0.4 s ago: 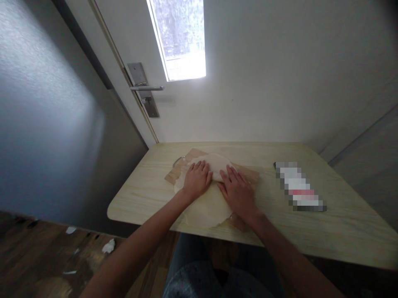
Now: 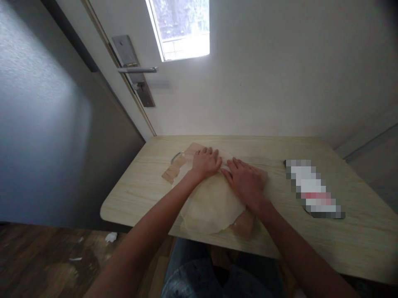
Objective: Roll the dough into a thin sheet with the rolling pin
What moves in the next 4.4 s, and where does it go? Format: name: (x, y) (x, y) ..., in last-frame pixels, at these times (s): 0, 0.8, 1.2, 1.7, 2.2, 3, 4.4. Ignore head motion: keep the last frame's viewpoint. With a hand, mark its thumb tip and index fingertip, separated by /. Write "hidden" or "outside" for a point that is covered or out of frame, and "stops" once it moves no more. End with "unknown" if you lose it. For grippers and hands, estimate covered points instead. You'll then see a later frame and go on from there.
pale wooden rolling pin: (223, 167) (227, 160) (226, 161) (221, 168) (217, 177) (220, 172) (221, 167)
left hand: (220, 158)/(217, 153) (230, 141)/(221, 146) (223, 145)/(217, 147) (215, 160)/(212, 161) (212, 176)/(207, 171) (215, 167)/(211, 157) (215, 156)/(213, 159)
right hand: (224, 171)/(228, 164) (230, 152)/(233, 157) (229, 155)/(232, 159) (223, 174)/(225, 168) (223, 188)/(221, 175) (221, 180)/(223, 169) (221, 167)/(224, 163)

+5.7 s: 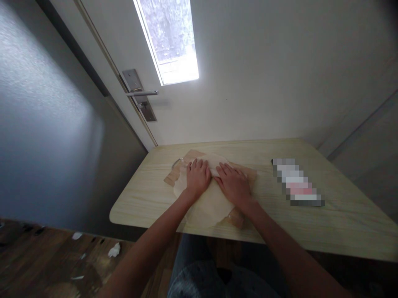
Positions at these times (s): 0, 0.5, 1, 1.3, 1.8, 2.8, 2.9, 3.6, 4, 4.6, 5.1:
pale wooden rolling pin: (215, 172) (215, 173) (215, 173) (215, 173) (215, 173) (215, 173) (215, 173) (216, 171) (217, 168) (219, 163) (220, 161)
left hand: (208, 169)/(207, 163) (208, 170)/(207, 162) (209, 169)/(208, 165) (209, 169)/(207, 169) (208, 169)/(208, 169) (209, 170)/(208, 170) (209, 170)/(208, 170) (210, 166)/(209, 160) (211, 158)/(210, 159) (213, 151)/(210, 154) (214, 147)/(211, 150)
right hand: (217, 177)/(217, 169) (216, 179)/(216, 170) (217, 179)/(216, 170) (217, 179)/(217, 171) (217, 179)/(217, 172) (217, 180)/(217, 172) (217, 179)/(217, 172) (217, 176)/(217, 167) (216, 169)/(218, 159) (219, 154)/(221, 153) (221, 149)/(224, 151)

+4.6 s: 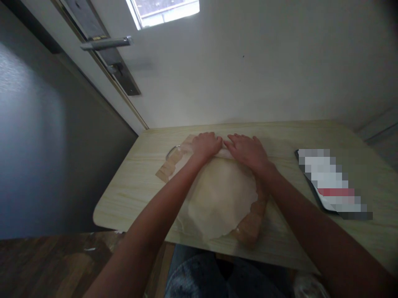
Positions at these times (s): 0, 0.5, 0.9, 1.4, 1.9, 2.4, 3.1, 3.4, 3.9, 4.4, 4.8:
pale wooden rolling pin: (225, 153) (225, 150) (224, 152) (221, 159) (220, 165) (221, 161) (224, 151) (225, 148) (224, 149) (222, 157) (221, 162)
left hand: (218, 138)/(212, 141) (218, 132)/(214, 135) (217, 135)/(213, 137) (214, 148)/(212, 148) (213, 159)/(210, 153) (215, 151)/(212, 153) (216, 137)/(213, 141) (218, 133)/(214, 136) (217, 133)/(213, 136) (214, 146)/(213, 147) (214, 156)/(211, 150)
right hand: (225, 142)/(228, 140) (228, 135)/(230, 138) (229, 139)/(231, 142) (227, 157)/(227, 153) (225, 167)/(226, 164) (226, 158)/(229, 158) (229, 140)/(231, 141) (229, 137)/(230, 139) (229, 136)/(231, 139) (227, 151)/(227, 153) (224, 161)/(224, 158)

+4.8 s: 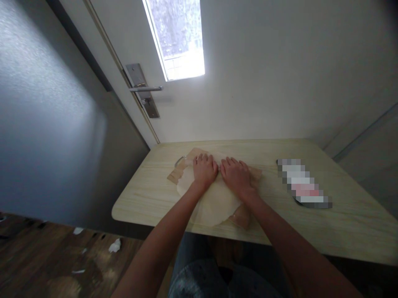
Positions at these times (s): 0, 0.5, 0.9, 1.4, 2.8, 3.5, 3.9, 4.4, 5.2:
left hand: (214, 162)/(212, 158) (214, 164)/(211, 158) (215, 162)/(212, 161) (215, 163)/(213, 163) (217, 150)/(215, 154) stops
right hand: (222, 166)/(223, 164) (221, 168)/(222, 164) (222, 167)/(223, 166) (222, 167)/(223, 167) (224, 152)/(227, 158) stops

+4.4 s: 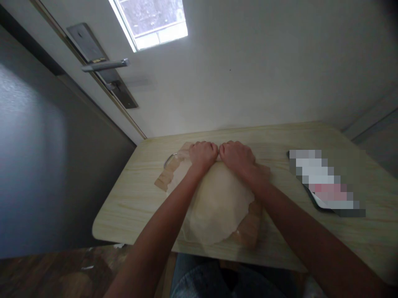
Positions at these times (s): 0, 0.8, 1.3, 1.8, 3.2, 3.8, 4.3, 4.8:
pale wooden rolling pin: (219, 157) (219, 158) (222, 158) (223, 156) (219, 164) (220, 156) (220, 157) (218, 165)
left hand: (212, 144)/(208, 149) (212, 147)/(210, 149) (213, 147)/(212, 150) (213, 144)/(211, 148) (213, 152)/(210, 155) (214, 143)/(211, 147) (213, 146)/(211, 149) (213, 156)/(209, 155)
right hand: (222, 146)/(224, 152) (222, 149)/(225, 153) (222, 149)/(227, 153) (222, 146)/(225, 152) (220, 155)/(221, 158) (221, 145)/(222, 147) (220, 147)/(222, 148) (220, 159)/(221, 158)

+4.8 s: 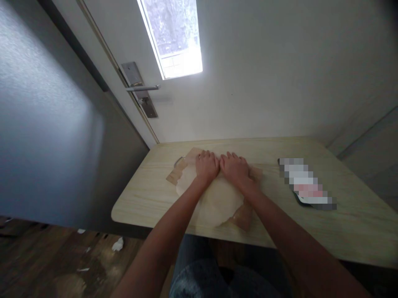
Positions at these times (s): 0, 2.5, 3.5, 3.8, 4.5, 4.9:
pale wooden rolling pin: (220, 166) (231, 169) (231, 190) (228, 198) (227, 178) (229, 170)
left hand: (216, 158)/(213, 158) (218, 154)/(215, 153) (220, 187)/(216, 179) (217, 202)/(215, 188) (216, 169)/(213, 162) (220, 156)/(215, 154)

